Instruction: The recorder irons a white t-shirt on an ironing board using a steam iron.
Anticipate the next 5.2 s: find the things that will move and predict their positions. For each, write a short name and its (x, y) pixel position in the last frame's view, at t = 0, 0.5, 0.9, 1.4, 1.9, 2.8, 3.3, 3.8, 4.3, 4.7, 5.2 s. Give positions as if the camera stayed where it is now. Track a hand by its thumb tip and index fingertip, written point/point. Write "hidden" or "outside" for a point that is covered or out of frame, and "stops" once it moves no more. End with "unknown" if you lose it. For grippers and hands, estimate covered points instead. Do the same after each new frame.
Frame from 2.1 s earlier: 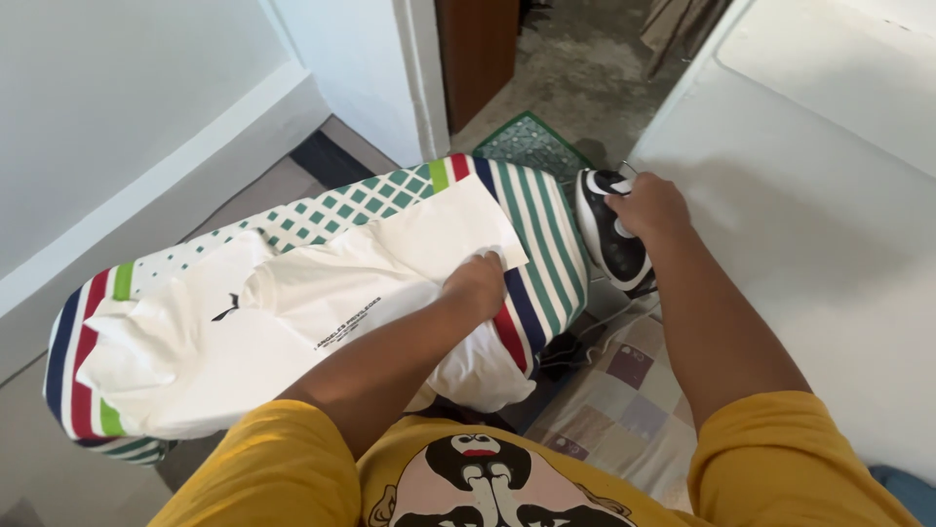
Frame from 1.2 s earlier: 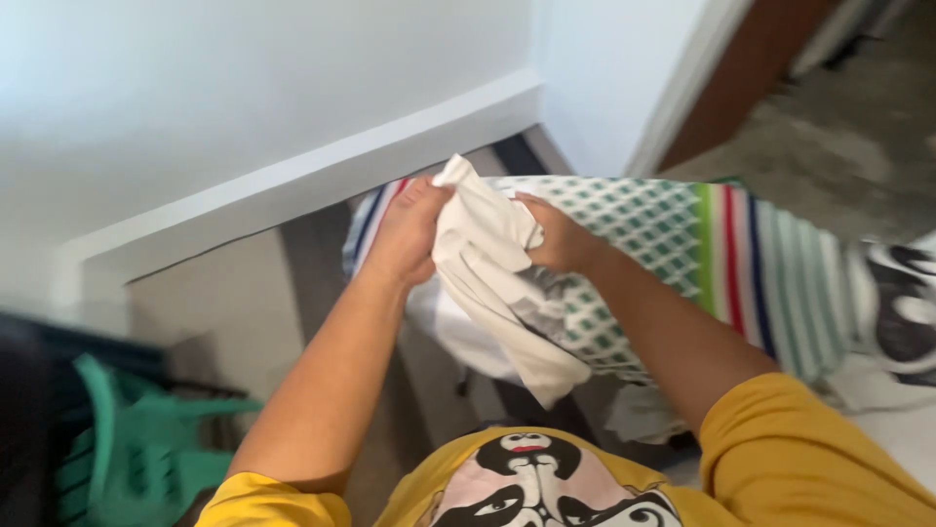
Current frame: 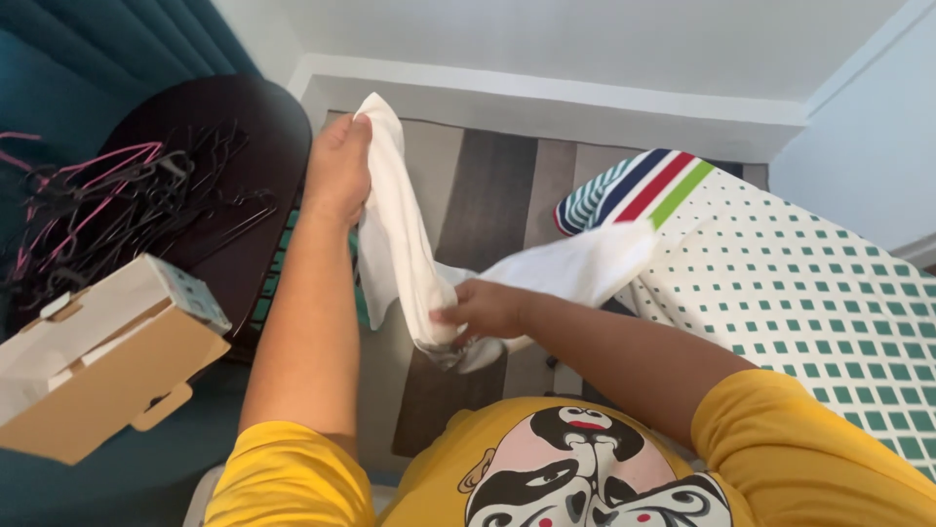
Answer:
white printed t-shirt: (443, 293) (450, 259) (580, 294) (896, 395) (848, 396) (854, 379) (858, 375) (864, 381) (856, 384) (848, 395) (821, 394)
black and white steam iron: outside outside outside outside outside outside outside outside outside outside (891, 319)
left hand: (362, 119)/(383, 124) (367, 137)/(389, 135) (531, 212)/(569, 216) (862, 239)/(905, 248) (818, 278)/(808, 290) (836, 294)/(788, 287) (822, 291)/(794, 273) outside (867, 296)/(849, 262) (797, 332)/(757, 325) (765, 317)/(736, 319)
right hand: (432, 315)/(432, 322) (541, 219)/(518, 219) (678, 311)/(656, 308) outside outside outside (926, 404)/outside outside outside outside (867, 318)/(885, 302)

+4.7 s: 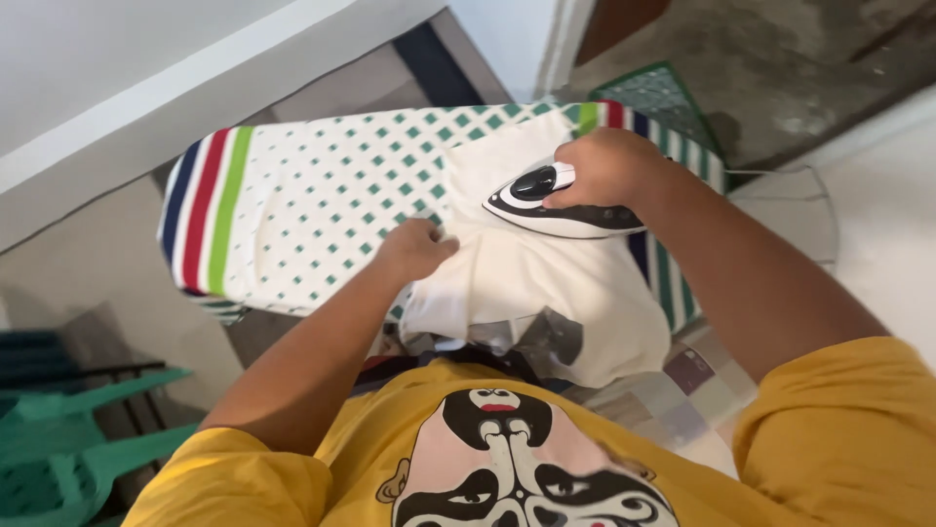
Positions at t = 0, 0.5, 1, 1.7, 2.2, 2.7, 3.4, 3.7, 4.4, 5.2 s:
white printed t-shirt: (529, 271) (512, 281) (518, 279) (510, 263) (519, 267) (528, 276) (530, 263) stops
black and white steam iron: (570, 201) (492, 199) (484, 202) (593, 208) (508, 185) (531, 169) (512, 150) (509, 150) (611, 201) (601, 155)
left hand: (456, 243)/(433, 250) (429, 243)/(419, 253) (433, 244)/(423, 256) (439, 219)/(419, 230) (438, 217)/(427, 229) (454, 204)/(444, 227) (456, 198)/(448, 218) (454, 197)/(446, 215) (471, 156)/(454, 173) (456, 151)/(453, 156)
right hand: (552, 208)/(568, 174) (474, 211)/(490, 178) (470, 211)/(485, 180) (585, 218)/(599, 183) (491, 195)/(509, 159) (517, 176)/(530, 143) (498, 153)/(513, 129) (493, 155)/(508, 130) (599, 209)/(608, 182) (578, 140)/(605, 123)

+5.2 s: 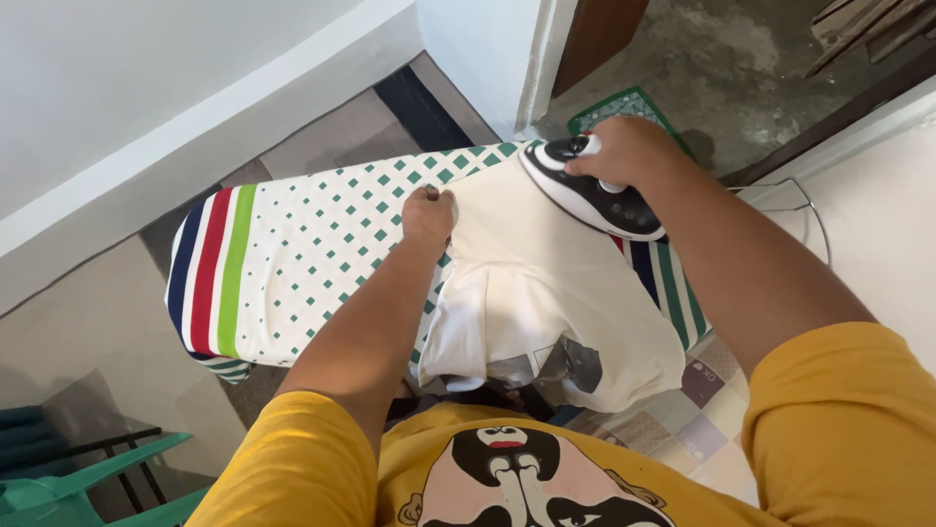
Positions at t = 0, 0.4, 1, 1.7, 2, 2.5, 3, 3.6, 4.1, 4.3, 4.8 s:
white printed t-shirt: (529, 293) (536, 291) (529, 306) (533, 291) (560, 301) (548, 289) (550, 293) (533, 359) (341, 368) (229, 383) (67, 471)
black and white steam iron: (594, 187) (566, 198) (505, 196) (650, 235) (747, 249) (760, 268) (796, 254) stops
left hand: (448, 191)/(445, 196) (442, 189)/(445, 196) (452, 227)/(447, 255) (452, 241)/(443, 250) (523, 250)/(515, 228) (577, 244)/(566, 208) (607, 275)/(617, 259) (556, 285)/(555, 277) (202, 307)/(185, 316) (17, 347)/(17, 352) outside
right hand: (569, 173)/(594, 154) (547, 201)/(567, 173) (485, 198)/(505, 163) (631, 237)/(649, 198) (730, 221)/(767, 210) (760, 224)/(791, 220) (745, 246)/(737, 248) (593, 370)/(590, 347) (431, 368)/(440, 366) (344, 351)/(358, 355) (154, 416)/(166, 406)

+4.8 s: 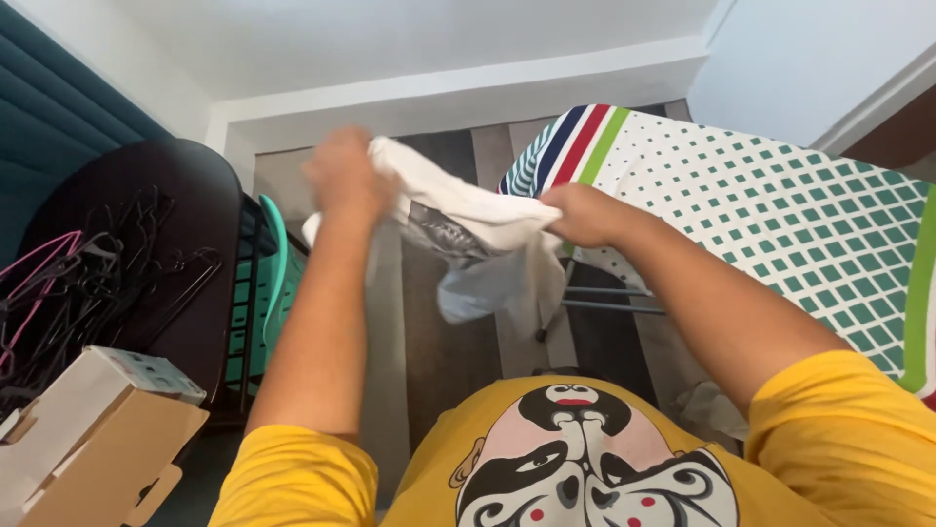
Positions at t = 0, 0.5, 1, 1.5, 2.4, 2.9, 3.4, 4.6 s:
white printed t-shirt: (468, 234) (533, 292) (607, 263) (706, 290) (799, 257) (831, 246) (849, 251) (871, 294)
left hand: (391, 172)/(365, 136) (557, 221)/(551, 220) (630, 164)/(627, 166) (677, 228)/(665, 223) (743, 156)/(719, 156) (910, 350)/(910, 347) (897, 349)/(899, 340) outside
right hand: (539, 224)/(538, 224) (575, 233)/(552, 199) (666, 314)/(660, 298) (909, 335)/(908, 331) outside outside outside outside

